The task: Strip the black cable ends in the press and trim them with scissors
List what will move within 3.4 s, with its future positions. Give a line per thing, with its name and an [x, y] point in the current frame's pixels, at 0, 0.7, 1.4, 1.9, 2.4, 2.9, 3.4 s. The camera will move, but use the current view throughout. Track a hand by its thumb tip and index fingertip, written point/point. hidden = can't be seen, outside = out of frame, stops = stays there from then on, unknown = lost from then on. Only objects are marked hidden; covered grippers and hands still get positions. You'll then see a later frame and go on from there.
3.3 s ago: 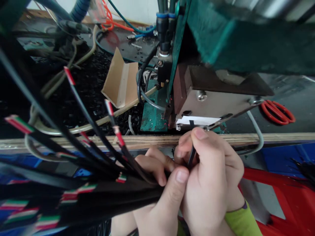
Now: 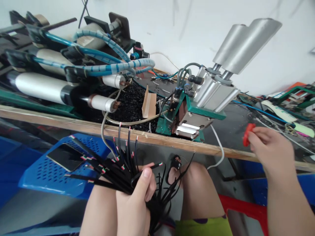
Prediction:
bundle of black cables: [125, 177] [135, 178] [137, 184] [138, 186] [135, 186] [134, 183] [135, 183]
red-handled scissors: hidden [177, 195] [191, 181] [190, 187] [184, 195] [178, 199] [178, 199]
left hand: [150, 164]/[153, 164] [153, 167]/[161, 167] [162, 173]/[165, 174] [162, 172]/[165, 175] [156, 171]/[159, 171] [153, 169]/[159, 171] [155, 167]/[161, 167]

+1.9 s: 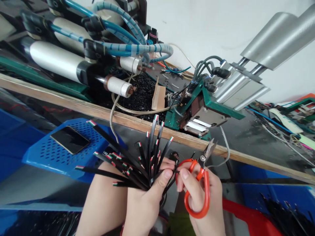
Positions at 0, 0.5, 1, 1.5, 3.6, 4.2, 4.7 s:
bundle of black cables: [144, 174] [140, 174] [139, 171] [140, 170] [136, 168] [161, 170] [171, 158]
red-handled scissors: [198, 180] [189, 188] [183, 192] [185, 192] hidden [245, 144] [245, 144]
left hand: [170, 163]/[171, 167] [162, 162]/[163, 163] [160, 159]/[164, 163] [162, 158]/[166, 159] [155, 156]/[155, 160] [180, 162]/[172, 158] [191, 154]/[182, 160]
right hand: [178, 165]/[181, 185] [170, 179]/[179, 197] [163, 185]/[174, 200] [168, 185]/[174, 201] unknown

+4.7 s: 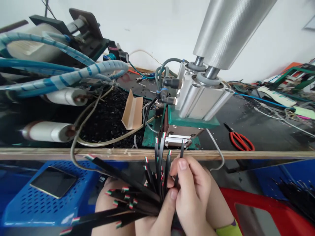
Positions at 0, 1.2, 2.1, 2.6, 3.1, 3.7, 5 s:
bundle of black cables: [150, 200] [136, 179] [137, 178] [136, 179] [133, 182] [110, 213] [132, 220]
right hand: [177, 157]/[170, 180] [173, 144]/[171, 167] [172, 143]/[172, 166] [172, 142]/[172, 166] [173, 145]/[168, 167] [162, 194]/[161, 215] [240, 137]/[251, 146]

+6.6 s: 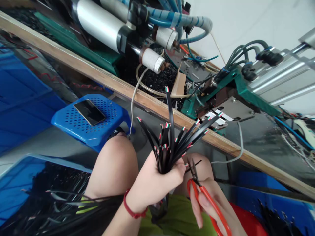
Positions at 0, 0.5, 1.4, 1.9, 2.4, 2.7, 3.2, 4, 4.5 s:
bundle of black cables: [167, 157] [171, 158] [169, 159] [165, 157] [161, 154] [160, 151] [147, 149] [149, 145] [154, 149]
red-handled scissors: [203, 195] [204, 202] [200, 199] [237, 192] [262, 146] stops
left hand: [191, 168]/[179, 173] [187, 172]/[180, 175] [183, 171]/[177, 177] [184, 165]/[179, 172] [190, 160]/[179, 163] [184, 153]/[174, 156] unknown
right hand: [188, 193]/[199, 220] [190, 196]/[201, 226] [194, 195]/[199, 222] [224, 180]/[224, 194] [259, 153]/[252, 153] [177, 183]/[167, 197] [194, 148]/[193, 162] [184, 144]/[178, 152] [179, 144]/[176, 167]

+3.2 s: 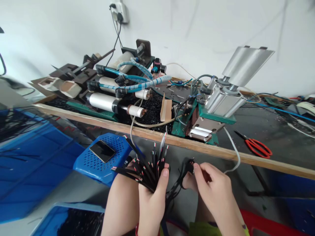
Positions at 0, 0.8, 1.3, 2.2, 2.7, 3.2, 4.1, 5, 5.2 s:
red-handled scissors: [256, 146] [256, 146] [256, 146] [239, 174] [225, 197] [190, 203] [188, 201] stops
right hand: [191, 165]/[195, 178] [177, 165]/[175, 173] [172, 166]/[175, 187] unknown

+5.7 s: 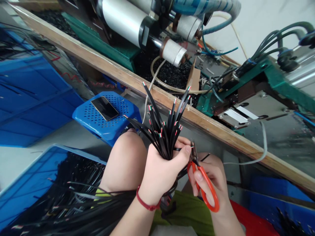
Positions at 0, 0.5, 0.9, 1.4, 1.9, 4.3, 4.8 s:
bundle of black cables: [166, 143] [164, 141] [170, 139] [171, 135] [184, 134] [200, 114] [200, 114]
red-handled scissors: [201, 179] [291, 151] [278, 146] stops
left hand: [191, 145]/[188, 153] [193, 140]/[189, 147] [200, 138]/[192, 142] [199, 131]/[191, 124] [203, 134]/[199, 135] unknown
right hand: [189, 168]/[193, 193] [278, 139]/[294, 154] [198, 147]/[193, 140] [184, 140]/[182, 134] [227, 119]/[215, 133] [235, 109]/[221, 122] [235, 109]/[224, 123]

